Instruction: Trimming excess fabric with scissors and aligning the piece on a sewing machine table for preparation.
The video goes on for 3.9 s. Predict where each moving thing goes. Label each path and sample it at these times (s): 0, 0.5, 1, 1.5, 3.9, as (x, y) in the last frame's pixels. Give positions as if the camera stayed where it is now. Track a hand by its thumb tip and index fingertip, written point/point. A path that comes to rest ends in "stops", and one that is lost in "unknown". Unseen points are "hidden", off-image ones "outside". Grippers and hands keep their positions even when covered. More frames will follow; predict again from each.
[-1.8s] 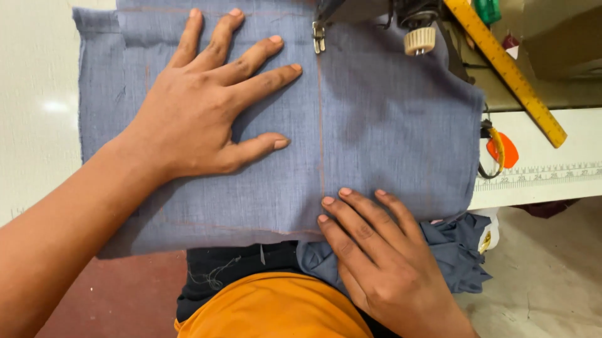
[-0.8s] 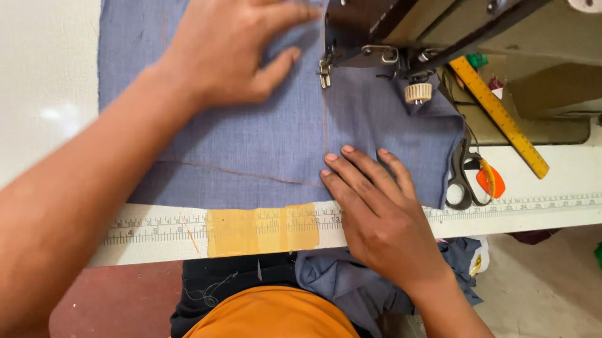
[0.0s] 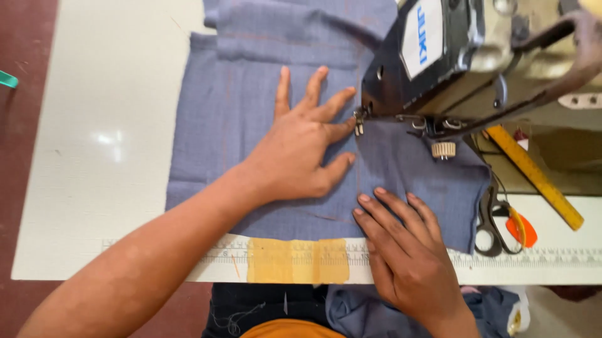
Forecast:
large blue fabric piece: (315, 117) (306, 115) (323, 117) (321, 99) (152, 138)
left hand: (352, 159)/(357, 123) (352, 163)/(357, 125) (337, 116)/(361, 86) (340, 90)/(368, 55) (172, 119)/(146, 65)
right hand: (372, 241)/(355, 213) (369, 241)/(353, 211) (376, 235)/(358, 209) (381, 205)/(361, 180) unknown

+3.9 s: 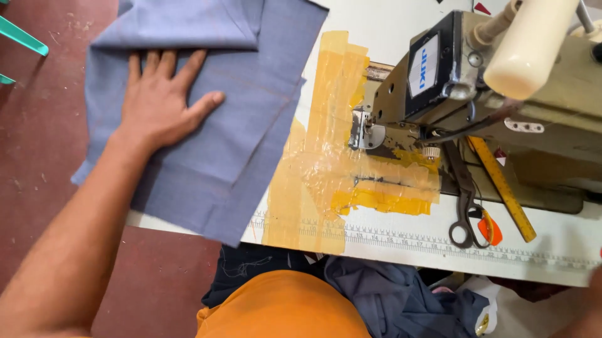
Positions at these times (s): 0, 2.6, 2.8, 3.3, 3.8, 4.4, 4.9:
large blue fabric piece: (202, 108) (207, 147) (206, 156) (192, 160) (188, 161) (187, 165) (190, 171)
black tailor's scissors: (466, 192) (371, 232) (318, 195) (266, 145) (338, 238) (348, 248) (352, 276)
left hand: (223, 94)/(205, 47) (186, 152)/(180, 143) (232, 130)/(201, 79) (238, 163)/(201, 102) (260, 184)/(233, 116) (282, 213)/(256, 150) (284, 212)/(255, 150)

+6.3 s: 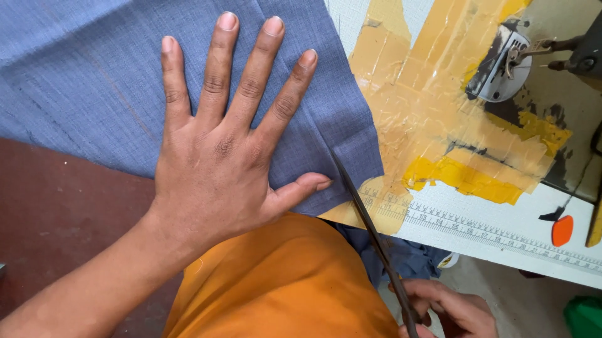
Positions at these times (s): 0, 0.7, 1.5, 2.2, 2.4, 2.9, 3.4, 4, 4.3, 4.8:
large blue fabric piece: (193, 80) (187, 76) (150, 60) (135, 55) (130, 54) (132, 54) (125, 45) (120, 36) (111, 27) (100, 15)
black tailor's scissors: (379, 246) (367, 224) (370, 219) (353, 199) (338, 178) (344, 174) (333, 154) (312, 123) (320, 121) (293, 92)
left hand: (338, 183)/(316, 56) (335, 183)/(292, 43) (285, 141)/(246, 1) (284, 148)/outside (280, 150)/outside (281, 150)/outside (276, 136)/outside (251, 80)/outside (253, 76)/outside (249, 76)/outside
right hand: (402, 324)/(398, 289) (394, 305)/(390, 269) (397, 298)/(395, 259) (378, 286)/(376, 249) (366, 269)/(367, 231) (373, 266)/(373, 229) (367, 243)/(366, 214) (354, 224)/(353, 189) (353, 219)/(354, 189) (334, 196)/(334, 167)

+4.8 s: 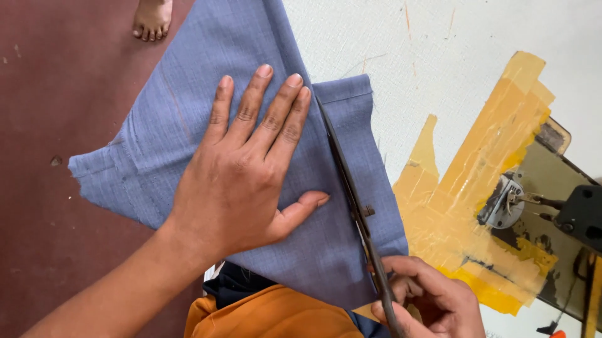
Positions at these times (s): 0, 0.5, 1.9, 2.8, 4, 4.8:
large blue fabric piece: (240, 150) (235, 145) (337, 263) hidden (344, 201) (336, 240)
black tailor's scissors: (359, 214) (355, 208) outside (559, 330) stops
left hand: (329, 198)/(306, 89) (326, 199)/(305, 89) (379, 188)/(375, 146) unknown
right hand: (378, 298)/(372, 267) (375, 298)/(371, 266) outside outside (343, 197)/(351, 179) (357, 272)/(364, 256)

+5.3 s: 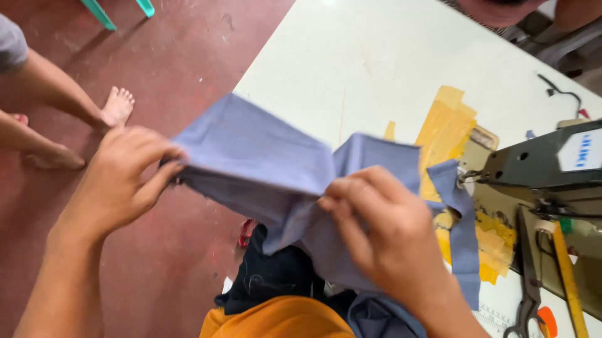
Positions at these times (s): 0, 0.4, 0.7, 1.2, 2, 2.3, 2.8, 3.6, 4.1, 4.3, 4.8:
large blue fabric piece: (306, 183) (264, 261) (282, 166) (355, 172) (355, 177) (358, 168) (369, 177) (399, 200) (405, 208) (404, 209) (410, 211)
narrow blue fabric strip: (463, 225) (463, 225) (463, 225) (494, 192) (543, 254) (563, 261) (556, 265) stops
left hand: (181, 165)/(182, 160) (117, 134)/(111, 104) (357, 49)/outside (396, 110)/(398, 100) (376, 122)/(372, 129) (368, 140)/(360, 135) (407, 147)/(399, 147) (406, 205)/(404, 202) (405, 214)/(401, 201) (400, 220)/(393, 205) (435, 222)/(442, 207)

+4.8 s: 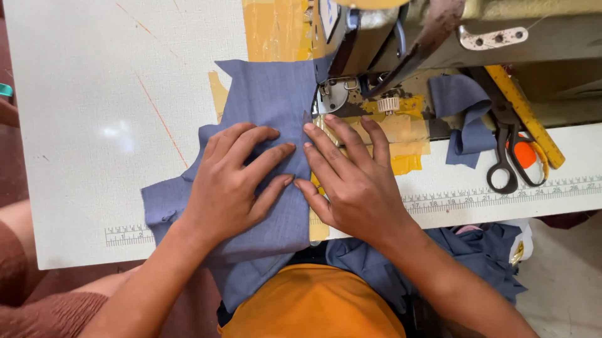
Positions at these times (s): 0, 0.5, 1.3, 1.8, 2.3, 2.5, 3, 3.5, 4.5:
large blue fabric piece: (256, 178) (258, 178) (261, 170) (268, 163) (261, 169) (264, 168) (264, 165) (269, 157) (264, 163)
left hand: (289, 172)/(290, 147) (297, 153)/(301, 128) (305, 132)/(310, 104) (264, 179)/(256, 150) (182, 185)/(184, 190) (309, 160)/(321, 149) (310, 169)/(323, 143) (313, 167)/(322, 133) (177, 275)/(162, 286)
right hand: (294, 177)/(307, 148) (298, 176)/(309, 141) (310, 159)/(319, 118) (313, 154)/(321, 125) (314, 157)/(322, 130) (320, 152)/(319, 128) (345, 134)/(323, 110) (364, 125)/(330, 104) (364, 128)/(327, 103)

